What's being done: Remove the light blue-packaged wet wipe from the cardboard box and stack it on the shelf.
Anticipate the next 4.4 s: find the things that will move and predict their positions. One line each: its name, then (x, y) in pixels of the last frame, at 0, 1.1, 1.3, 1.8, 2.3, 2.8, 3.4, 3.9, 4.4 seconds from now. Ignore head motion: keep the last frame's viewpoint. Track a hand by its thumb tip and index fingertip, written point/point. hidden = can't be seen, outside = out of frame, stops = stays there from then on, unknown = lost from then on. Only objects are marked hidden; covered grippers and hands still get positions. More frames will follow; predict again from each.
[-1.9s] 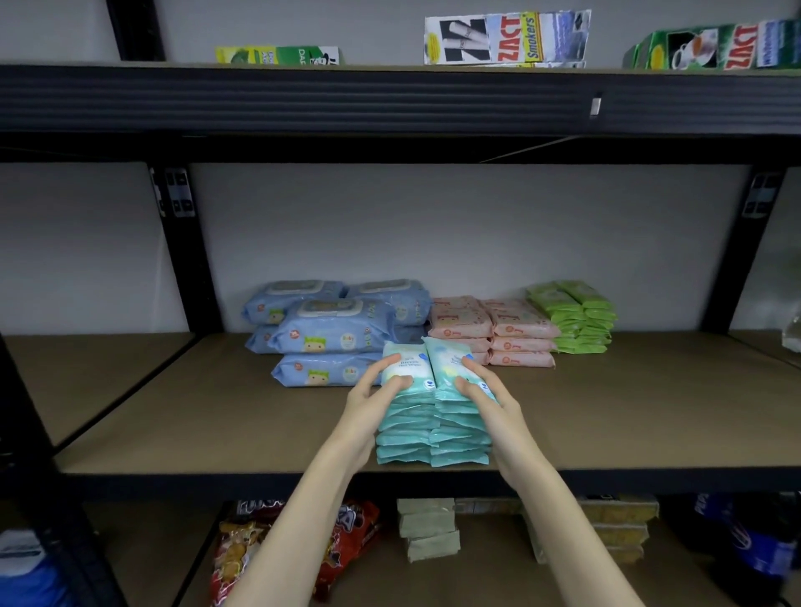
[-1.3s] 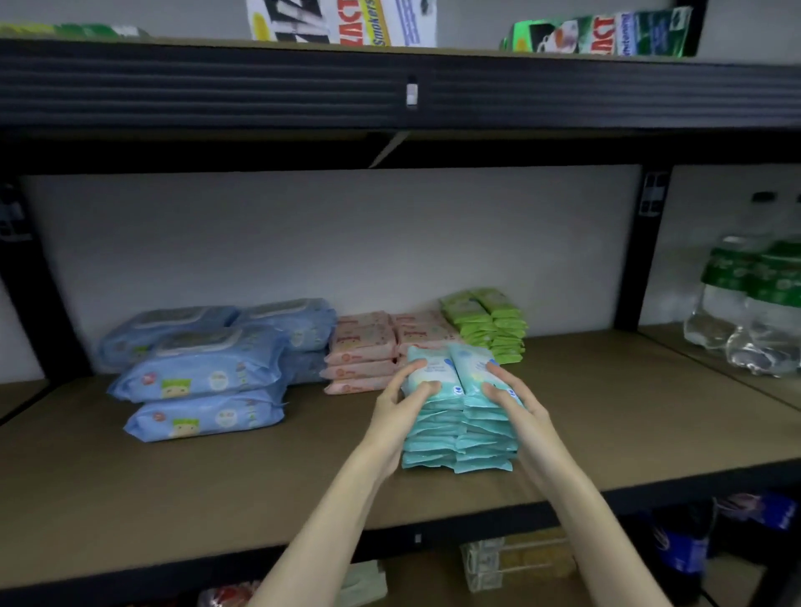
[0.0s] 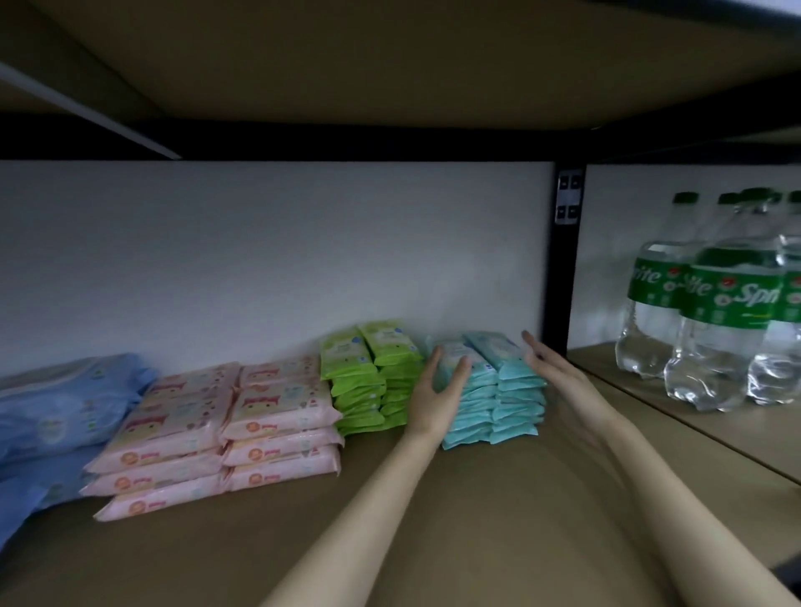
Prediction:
stack of light blue wet wipe packs: (488, 389) (461, 364) stops
left hand: (472, 357)/(445, 341) (447, 413)/(439, 346) (447, 408)/(433, 343) (394, 324)/(373, 306) (389, 323)/(372, 308) (383, 351)/(379, 327) (398, 359)/(390, 326) (189, 470)/(184, 403) (202, 469)/(198, 420)
right hand: (514, 361)/(515, 332) (490, 394)/(476, 328) (488, 388)/(470, 324) (497, 302)/(487, 314) (479, 313)/(477, 325) (432, 345)/(429, 317) (407, 370)/(404, 332) (273, 486)/(251, 424) (246, 447)/(262, 395)

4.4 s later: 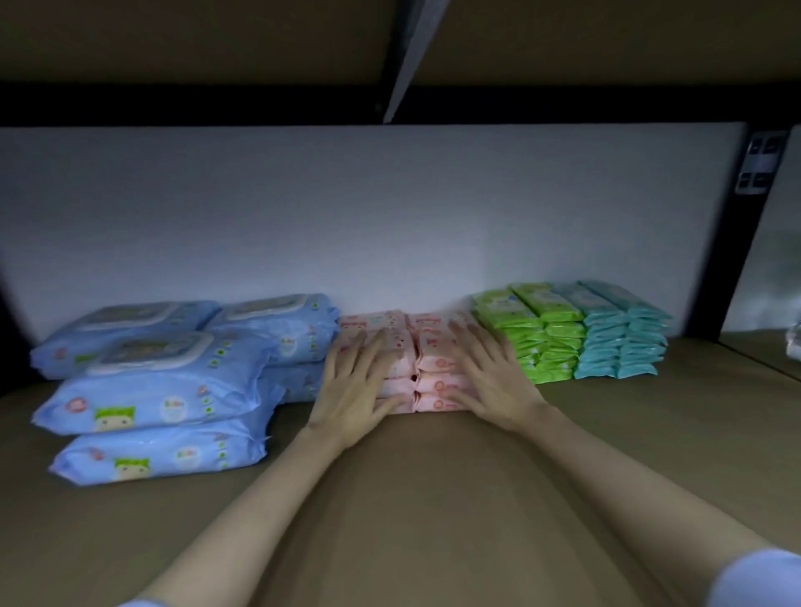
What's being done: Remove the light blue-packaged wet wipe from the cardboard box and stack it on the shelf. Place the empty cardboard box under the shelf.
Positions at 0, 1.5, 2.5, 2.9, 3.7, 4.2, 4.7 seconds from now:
left hand: (402, 391)/(390, 353) outside outside outside outside outside outside
right hand: (439, 379)/(442, 338) outside outside outside outside outside outside

